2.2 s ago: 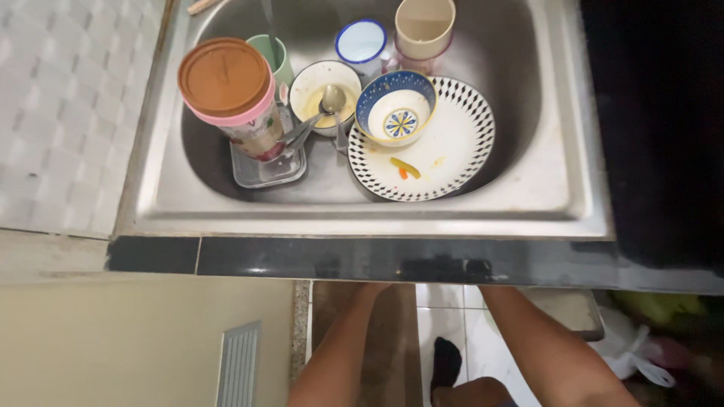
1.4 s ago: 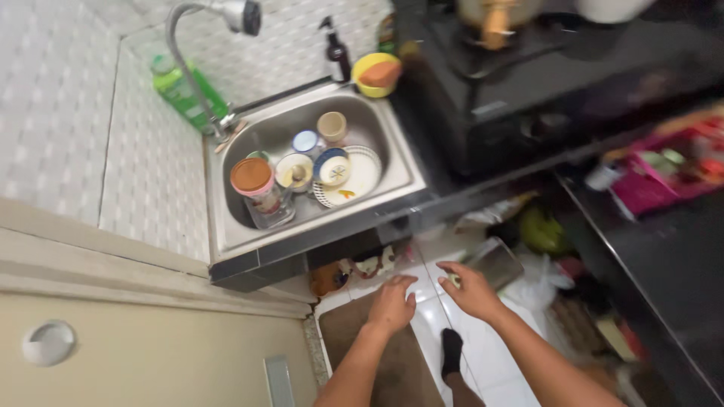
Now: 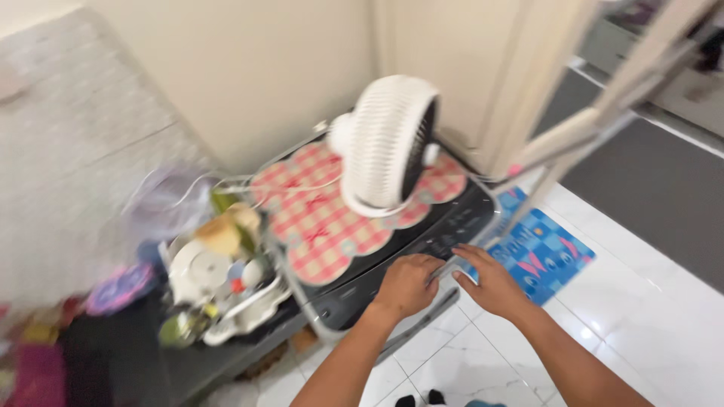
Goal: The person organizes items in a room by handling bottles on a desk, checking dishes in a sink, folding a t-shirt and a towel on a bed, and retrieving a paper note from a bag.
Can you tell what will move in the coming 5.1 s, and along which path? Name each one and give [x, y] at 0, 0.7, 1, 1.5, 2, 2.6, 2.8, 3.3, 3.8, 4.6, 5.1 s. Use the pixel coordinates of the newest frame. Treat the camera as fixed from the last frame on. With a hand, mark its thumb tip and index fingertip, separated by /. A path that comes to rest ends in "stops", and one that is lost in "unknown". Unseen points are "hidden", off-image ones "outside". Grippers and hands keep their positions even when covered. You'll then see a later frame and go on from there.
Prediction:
left hand: [437, 280]/[442, 266] [662, 243]/[671, 228] [718, 225]/outside outside outside outside outside outside outside outside outside
right hand: [455, 275]/[454, 250] [708, 257]/[723, 246] outside outside outside outside outside outside outside outside outside

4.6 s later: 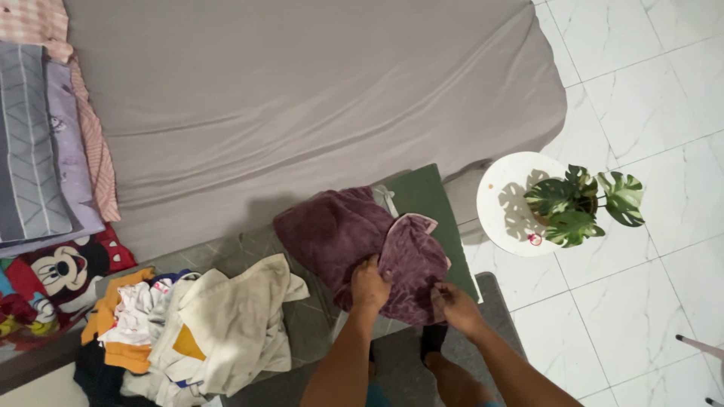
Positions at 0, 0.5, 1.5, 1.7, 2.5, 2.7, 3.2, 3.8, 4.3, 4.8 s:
purple floral towel: [371, 249] [384, 254] outside outside [400, 328] [402, 308] [410, 332] [352, 362] [344, 365] [381, 367]
left hand: [390, 274]/[376, 255] [425, 281]/[417, 278] outside outside outside/[380, 352] outside/[334, 347] outside/[391, 360] outside/[263, 385] [231, 401]/[274, 366] [295, 395]/[329, 374]
right hand: [436, 295]/[441, 285] [456, 293]/[469, 244] outside outside [441, 380]/[415, 336] [510, 316]/[454, 300] [487, 252]/[440, 255] [469, 285]/[426, 286] [434, 348]/[413, 321] outside/[394, 358]

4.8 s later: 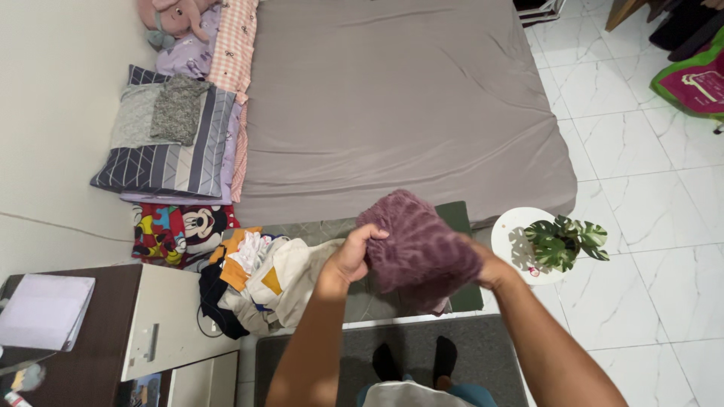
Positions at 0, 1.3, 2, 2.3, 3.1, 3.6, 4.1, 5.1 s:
purple floral towel: [416, 249] [378, 246] [376, 244] [378, 248] [405, 244] [431, 229] [423, 176] [414, 188]
left hand: [382, 230]/[396, 230] [382, 216]/[383, 203] [374, 216]/[378, 204] [371, 222]/[379, 209] [324, 218]/[342, 207] [300, 245]/[300, 237] [243, 178]/[241, 170] [248, 146]/[232, 128]
right hand: [435, 264]/[424, 240] [430, 251]/[428, 271] [422, 229]/[407, 227] [425, 248]/[411, 257] [506, 209]/[492, 199] [547, 149]/[539, 149] [613, 70]/[607, 54] [599, 81]/[598, 73]

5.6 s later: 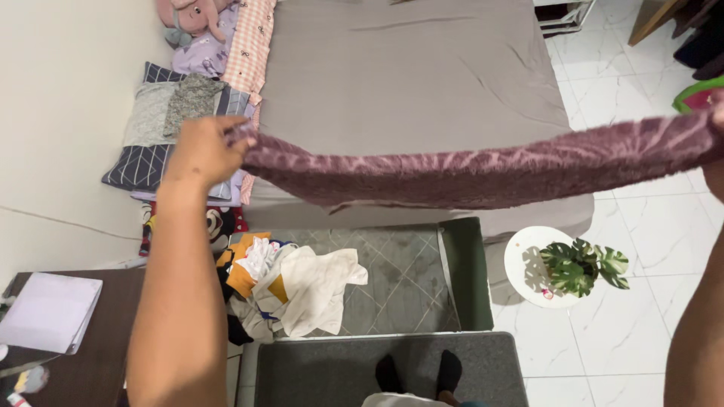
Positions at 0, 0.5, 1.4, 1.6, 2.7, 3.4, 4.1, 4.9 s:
purple floral towel: [464, 177] [417, 282] [421, 331] [415, 308] [407, 275] [407, 275] [434, 195] [418, 298]
left hand: [250, 144]/[243, 122] [285, 306]/[283, 282] outside/[291, 394] [288, 371]/[290, 362] [421, 319]/[422, 334] [414, 335]/[414, 337] [380, 220]/[382, 218] [380, 335]/[370, 321]
right hand: [710, 113]/[707, 105] [604, 323]/[595, 321] outside [579, 368]/[576, 362] [409, 240]/[404, 229] [416, 243]/[414, 231] [490, 203]/[501, 178] [470, 337]/[473, 320]

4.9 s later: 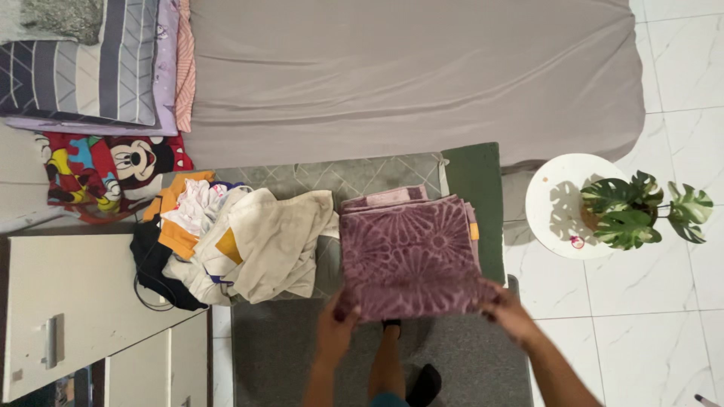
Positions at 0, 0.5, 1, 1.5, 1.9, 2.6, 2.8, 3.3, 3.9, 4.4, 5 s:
purple floral towel: [409, 256] [404, 218] [405, 221] [454, 243] [629, 367] outside outside outside outside outside outside
left hand: [359, 307]/[347, 286] [354, 230]/[336, 216] [359, 225]/[346, 233] [395, 240]/[387, 235] [562, 333]/[553, 310] outside outside outside outside outside outside
right hand: [475, 304]/[479, 279] [466, 220]/[481, 207] [462, 227]/[456, 231] [516, 260]/[503, 252] outside/[676, 398] outside outside outside outside outside outside

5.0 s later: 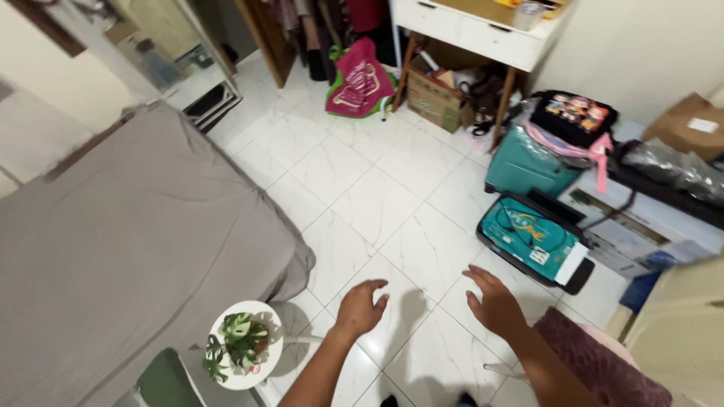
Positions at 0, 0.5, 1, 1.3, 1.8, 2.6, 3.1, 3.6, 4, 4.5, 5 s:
pink and green tote bag: [360, 81] [360, 81] [360, 81] [360, 81] [360, 81] [359, 86] [357, 65] [355, 80] [356, 100] [350, 110] [347, 106]
left hand: [386, 295]/[385, 283] [368, 210]/[366, 199] [363, 117]/[360, 109] [348, 79]/[347, 71] [341, 46]/[340, 43] [330, 62]/[330, 63] [336, 43]/[339, 36] [333, 72]/[336, 69] [333, 81]/[330, 82] [324, 94]/[320, 99] [320, 82]/[319, 88]
right hand: [469, 294]/[465, 274] [435, 206]/[431, 187] [408, 112]/[406, 96] [390, 79]/[390, 65] [372, 45]/[372, 34] [361, 67]/[360, 66] [363, 63]/[359, 63] [344, 60]/[343, 58] [364, 96]/[373, 94] [384, 100]/[385, 105] [371, 87]/[377, 91]

